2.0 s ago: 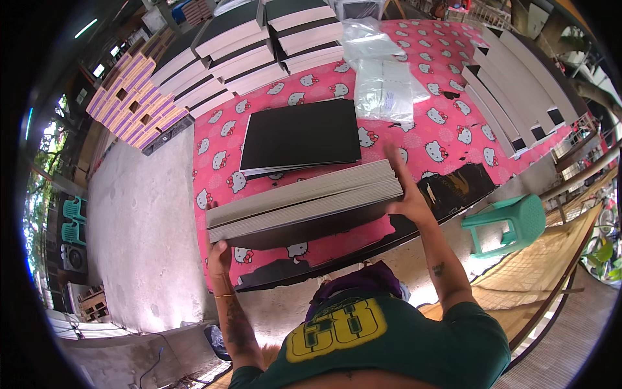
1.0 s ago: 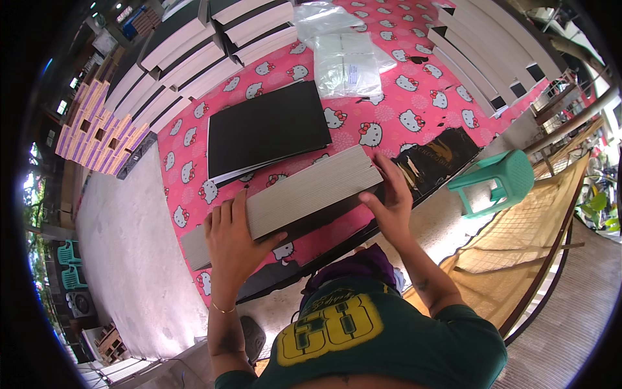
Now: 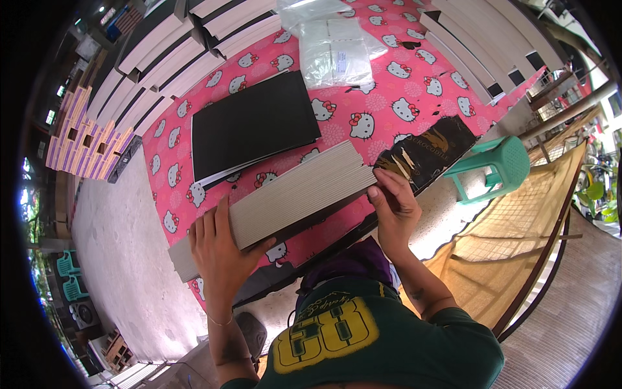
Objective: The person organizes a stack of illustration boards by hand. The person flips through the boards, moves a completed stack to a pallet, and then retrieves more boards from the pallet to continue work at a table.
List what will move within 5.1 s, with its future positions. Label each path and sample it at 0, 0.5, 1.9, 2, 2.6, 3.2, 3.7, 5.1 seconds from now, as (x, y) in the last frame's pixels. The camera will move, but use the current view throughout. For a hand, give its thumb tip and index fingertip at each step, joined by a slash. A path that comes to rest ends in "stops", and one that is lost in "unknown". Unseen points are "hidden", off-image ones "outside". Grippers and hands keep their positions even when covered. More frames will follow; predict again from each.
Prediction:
right hand: (369, 191)/(375, 173) (373, 192)/(379, 179) (367, 185)/(373, 169) (365, 184)/(367, 158) (364, 187)/(365, 158) (365, 187)/(365, 160) (368, 184)/(371, 167) (365, 184)/(358, 144)

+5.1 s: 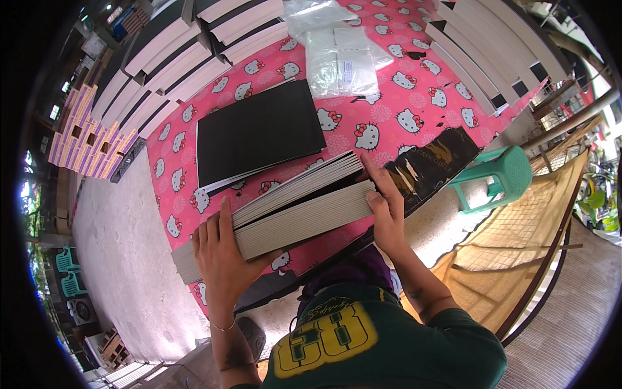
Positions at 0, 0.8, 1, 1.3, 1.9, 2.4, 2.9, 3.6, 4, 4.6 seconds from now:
stack of black illustration boards: (281, 225) (280, 222) (274, 227) (280, 224) hidden outside (519, 1) (529, 7) hidden hidden
thin bunch of black illustration boards: (287, 192) (278, 188) (251, 173) (265, 163) stops
left hand: (273, 253)/(225, 199) (274, 252)/(224, 193) (273, 256)/(224, 196) (269, 261)/(235, 225) unknown
right hand: (370, 197)/(364, 158) (366, 190)/(362, 170) (356, 200)/(348, 162) (344, 220)/(345, 172) (556, 67)/(520, 48) unknown

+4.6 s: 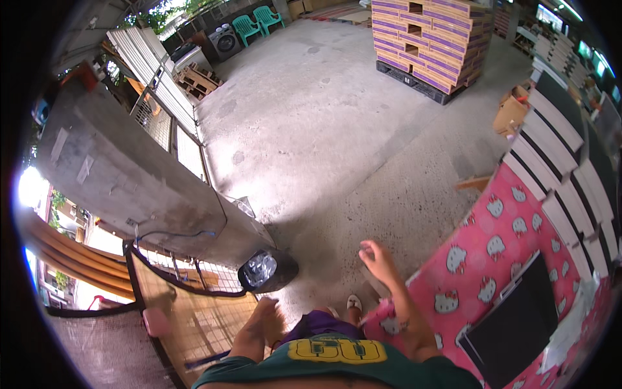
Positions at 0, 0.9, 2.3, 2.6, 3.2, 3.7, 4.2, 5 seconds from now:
left hand: (283, 296)/(278, 300) (278, 147)/(274, 154) (311, 48)/(309, 51) (319, 39)/(317, 42) (360, 22)/(359, 24) (364, 18)/(362, 19) (388, 9)/(387, 11) (391, 3)/(390, 5)
right hand: (363, 252)/(366, 244) (369, 156)/(367, 161) (355, 38)/(355, 40) (361, 32)/(361, 35) (387, 30)/(387, 32) (398, 20)/(398, 22) (409, 17)/(409, 19) (416, 10)/(416, 13)

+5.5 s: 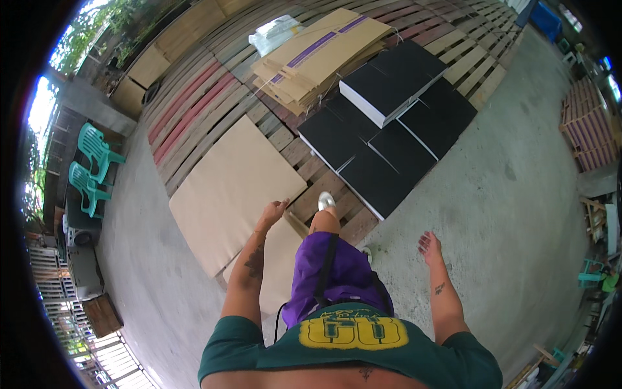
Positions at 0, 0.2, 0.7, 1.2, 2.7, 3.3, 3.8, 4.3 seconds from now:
thick stack of black illustration boards: (379, 92) (379, 92) (379, 92) (372, 91) (348, 110) (360, 135) (415, 330) outside
left hand: (288, 199)/(284, 207) (300, 145)/(293, 156) (329, 89)/(326, 101) (342, 78)/(344, 90) (321, 86)/(328, 92) (327, 79)/(338, 94) (474, 241)/(461, 259) outside
right hand: (430, 231)/(423, 232) (419, 190)/(412, 193) (397, 131)/(393, 139) (397, 124)/(394, 133) (385, 130)/(380, 130) (421, 181)/(414, 171) (385, 380)/(398, 365) outside

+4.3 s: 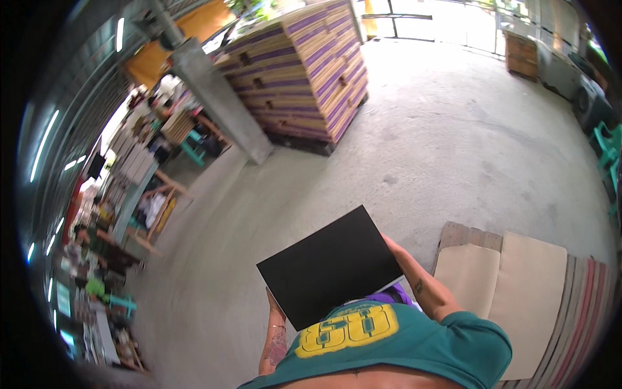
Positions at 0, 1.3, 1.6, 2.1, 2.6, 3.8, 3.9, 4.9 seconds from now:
thick stack of black illustration boards: (330, 266) (403, 69) (402, 51) (389, 35) (372, 26) (336, 21) (335, 21) (319, 10)
right hand: (369, 234)/(361, 231) (431, 77)/(428, 80) (425, 55)/(422, 57) (407, 39)/(405, 41) (383, 28)/(382, 30) (344, 22)/(343, 24) (343, 22)/(342, 24) (326, 12)/(326, 15)

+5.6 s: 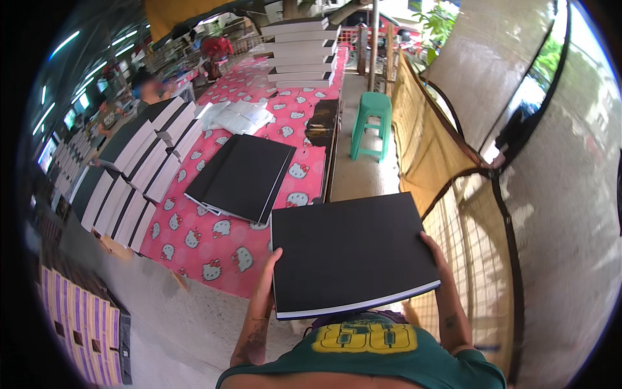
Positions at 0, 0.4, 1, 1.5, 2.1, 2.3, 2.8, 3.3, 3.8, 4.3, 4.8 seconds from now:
thick stack of black illustration boards: (352, 255) (347, 170) (309, 100) (298, 108) (305, 89) (308, 82) stops
single white-faced illustration board: hidden hidden hidden hidden hidden hidden (296, 74) (276, 91) (291, 86) hidden hidden
left hand: (280, 249)/(294, 249) (293, 184)/(302, 188) (281, 120)/(270, 122) (286, 142)/(263, 143) (317, 91)/(302, 75) (319, 90)/(302, 75) (321, 92)/(302, 76) (315, 87)/(302, 75) (317, 89)/(303, 75) stops
right hand: (427, 233)/(414, 237) (389, 142)/(382, 154) (341, 84)/(329, 83) (335, 97)/(317, 94) (334, 93)/(320, 86) (335, 83)/(331, 74) (334, 79)/(334, 73) (294, 72)/(287, 83) (301, 71)/(295, 84) (315, 67)/(306, 78) (335, 77)/(336, 71)

